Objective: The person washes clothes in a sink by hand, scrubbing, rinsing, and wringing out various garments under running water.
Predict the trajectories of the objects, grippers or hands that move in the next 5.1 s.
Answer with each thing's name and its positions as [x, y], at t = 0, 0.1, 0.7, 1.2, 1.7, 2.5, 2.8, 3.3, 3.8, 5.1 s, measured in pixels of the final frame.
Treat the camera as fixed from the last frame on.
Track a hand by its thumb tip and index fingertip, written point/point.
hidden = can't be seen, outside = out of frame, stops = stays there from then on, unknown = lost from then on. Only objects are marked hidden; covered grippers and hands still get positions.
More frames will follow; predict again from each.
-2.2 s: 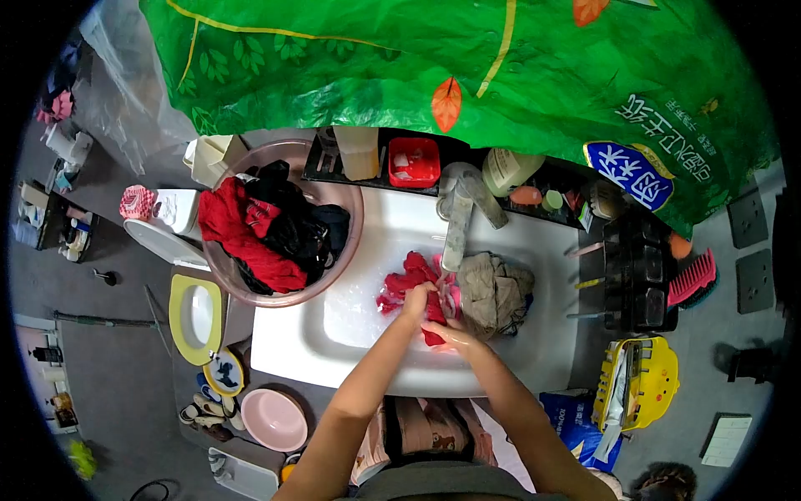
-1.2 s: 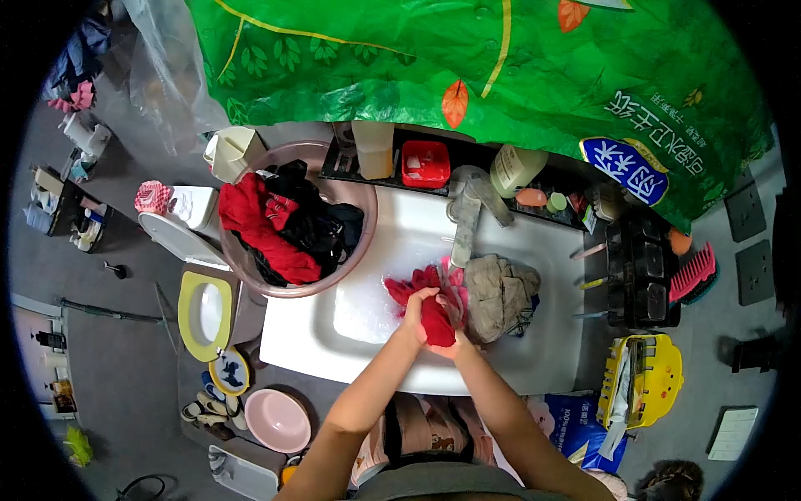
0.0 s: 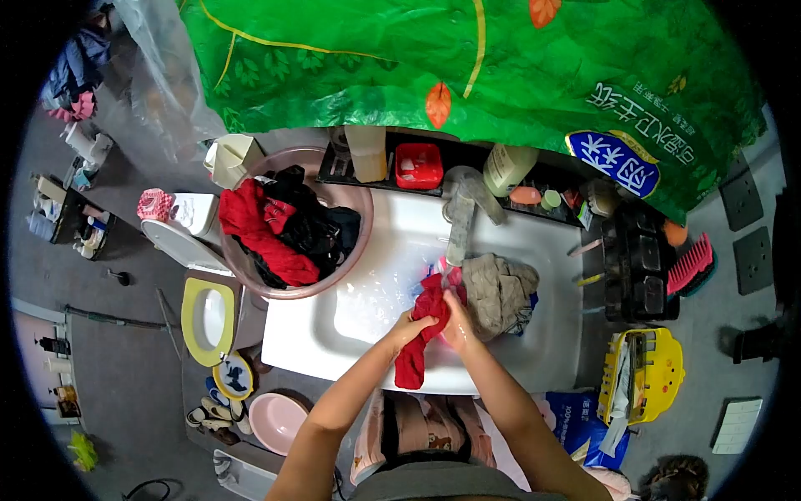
red garment: [422, 328] [422, 329] [425, 358] [346, 309] [276, 225] [286, 234] stops
pink and white striped garment: [452, 278] [452, 278] [452, 278] [452, 278] [452, 278] [429, 304] [420, 303] [419, 305] [419, 309] [402, 314]
left hand: [437, 319]/[437, 315] [435, 315]/[441, 318] [429, 325]/[426, 326] [330, 306]/[310, 283] [308, 241]/[283, 207] [406, 309]/[405, 312] [406, 295]/[404, 278] [404, 291]/[404, 277] [441, 320]/[442, 318] [398, 302]/[397, 306]
right hand: [448, 292]/[436, 287] [451, 292]/[440, 283] [416, 309]/[421, 311] [413, 278]/[407, 277] [406, 297]/[401, 297] [421, 317]/[418, 313] [432, 312]/[436, 293] [434, 309]/[441, 299] [430, 297]/[418, 297] [430, 326]/[433, 319]

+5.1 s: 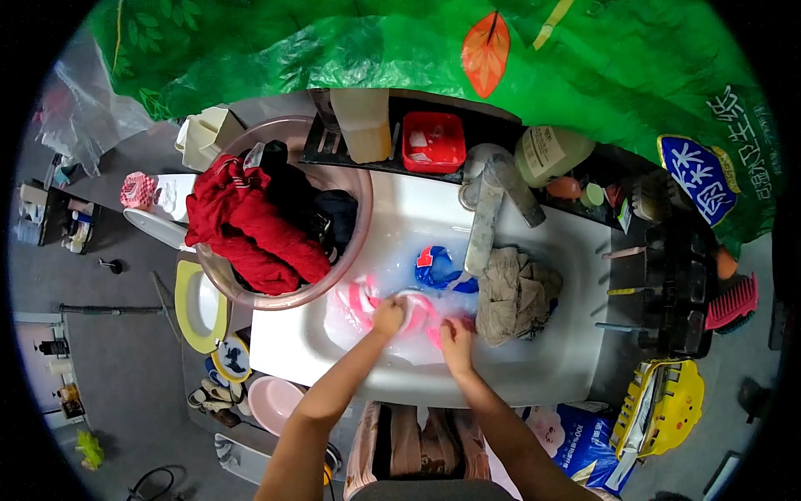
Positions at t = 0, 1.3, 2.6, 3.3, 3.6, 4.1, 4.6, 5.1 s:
pink and white striped garment: [407, 313] [422, 316] [417, 313] [417, 314] [402, 305] [433, 325] [436, 331] [444, 315]
left hand: [403, 299]/[402, 302] [373, 290]/[373, 287] [399, 303]/[404, 289] [419, 309]/[411, 289] [406, 296]/[397, 290] [464, 360]/[463, 349] [406, 302]/[435, 298] [456, 325]/[453, 315]
right hand: [439, 328]/[443, 319] [466, 312]/[460, 309] [445, 318]/[447, 298] [436, 330]/[444, 305] [427, 331]/[431, 327] [460, 298]/[430, 298] [456, 314]/[432, 310] [475, 295]/[438, 311]

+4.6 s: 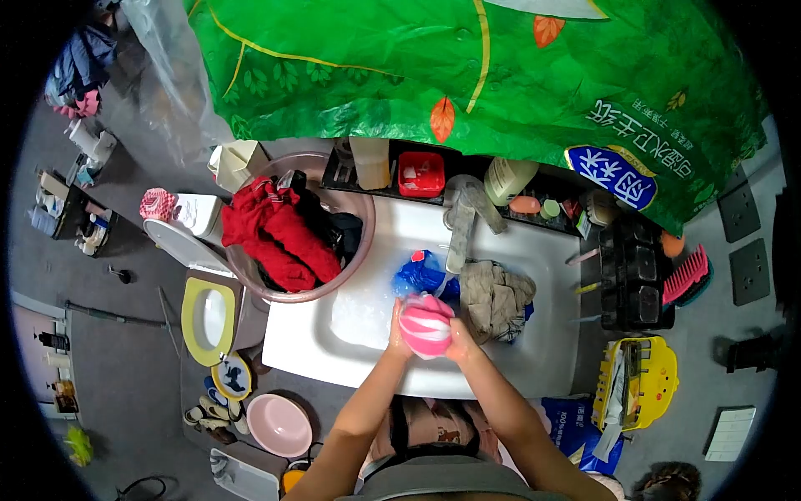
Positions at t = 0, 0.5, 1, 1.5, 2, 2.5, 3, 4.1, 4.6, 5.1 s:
pink and white striped garment: [425, 326] [432, 309] [437, 319] [427, 337] [405, 309] [300, 264] stops
blue jersey with red and white trim: [422, 277] [422, 277] [422, 277] [422, 277] [422, 277] [422, 277] [422, 277] [411, 303] [414, 304] [417, 313]
left hand: [400, 300]/[424, 296] [441, 314]/[438, 305] [427, 299]/[428, 299] [435, 317]/[443, 320] [385, 293]/[387, 289] [277, 278]/[269, 273] [351, 327]/[354, 322] [397, 307]/[393, 289] [405, 311]/[401, 294] [416, 310]/[409, 316]
right hand: [441, 305]/[421, 305] [457, 294]/[427, 310] [448, 300]/[446, 299] [423, 336]/[424, 327] [420, 296]/[420, 289] [320, 272]/[311, 251] [423, 314]/[425, 296] [427, 324]/[433, 300] [435, 300]/[425, 312] [433, 302]/[423, 303]

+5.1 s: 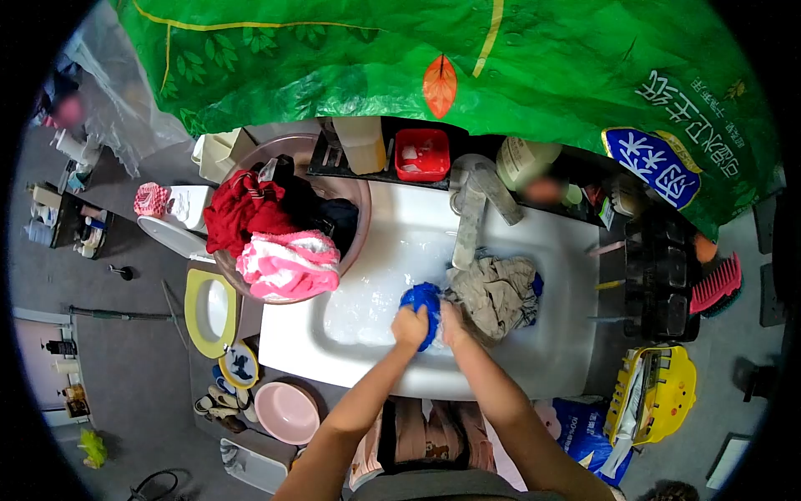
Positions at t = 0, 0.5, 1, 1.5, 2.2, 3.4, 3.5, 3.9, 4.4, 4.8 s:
blue jersey with red and white trim: [422, 308] [426, 303] [404, 304] [390, 301] [382, 304] [401, 311] [402, 309] [402, 304] [416, 312] [423, 312]
left hand: [421, 305]/[414, 310] [423, 318]/[432, 298] [391, 314]/[386, 310] [390, 310]/[391, 284] [406, 323]/[408, 308] [428, 327]/[445, 312] [411, 308]/[416, 292] [415, 290]/[412, 283] [437, 300]/[434, 307] [406, 317]/[403, 306]
right hand: [440, 296]/[428, 296] [475, 298]/[476, 279] [444, 302]/[444, 300] [455, 322]/[457, 317] [450, 314]/[450, 311] [459, 303]/[461, 294] [458, 314]/[459, 298] [444, 292]/[438, 294] [442, 300]/[433, 305] [450, 324]/[457, 313]

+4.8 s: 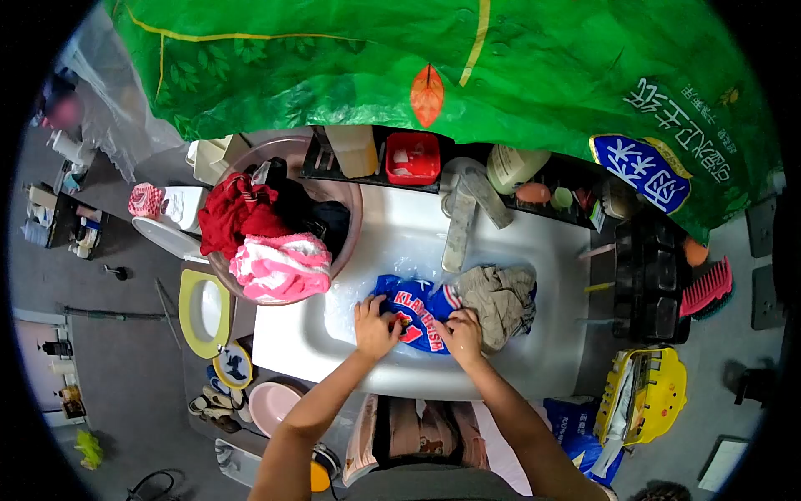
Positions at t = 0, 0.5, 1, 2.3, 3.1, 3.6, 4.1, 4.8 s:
blue jersey with red and white trim: [414, 313] [418, 316] [399, 319] [408, 322] [397, 289] [400, 301] [421, 296] [415, 291]
left hand: [397, 319]/[394, 308] [407, 304]/[403, 292] [381, 307]/[377, 294] [372, 286]/[381, 288] [371, 287]/[397, 278] [394, 287]/[432, 291] [414, 270]/[438, 271] [418, 269]/[433, 273]
right hand: [440, 325]/[448, 315] [436, 311]/[446, 301] [435, 327]/[435, 320] [461, 302]/[454, 299] [405, 294]/[418, 274] [435, 291]/[440, 268] [453, 303]/[445, 301] [438, 309]/[432, 307]

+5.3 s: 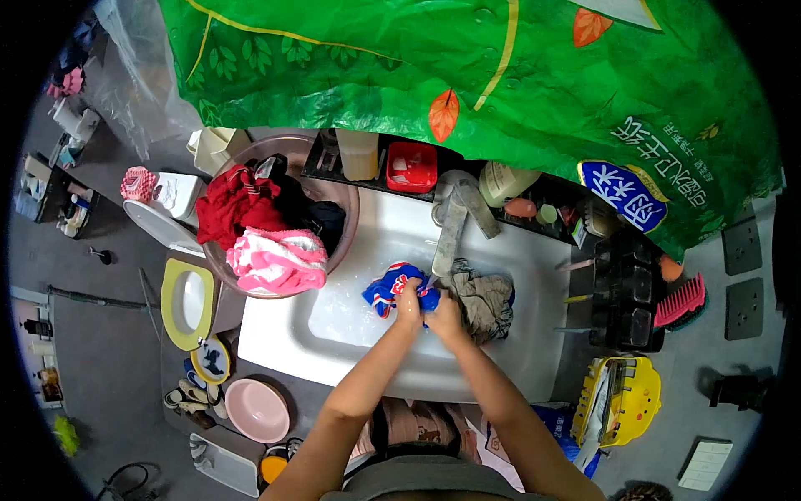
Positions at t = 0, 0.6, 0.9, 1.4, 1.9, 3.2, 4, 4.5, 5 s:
blue jersey with red and white trim: [404, 291] [417, 308] [413, 330] [417, 336] [419, 349] [207, 271] [299, 249] stops
large translucent pink basin: [280, 215] [280, 215] [280, 215] [280, 215] [280, 215] [280, 215] [263, 239] [260, 231] [267, 225]
left hand: [417, 278]/[422, 278] [432, 291]/[433, 295] [427, 319]/[431, 323] [423, 315]/[425, 308] [440, 317]/[429, 315] [195, 264]/[182, 247] [320, 282]/[301, 270] [300, 303]/[293, 296] [306, 303]/[304, 300]
right hand: [427, 312]/[436, 290] [446, 292]/[417, 302] [430, 293]/[420, 293] [421, 287]/[425, 282] [421, 285]/[423, 286] [320, 272]/[324, 275] [336, 258]/[333, 259] [333, 261]/[327, 262] [369, 296]/[370, 286]

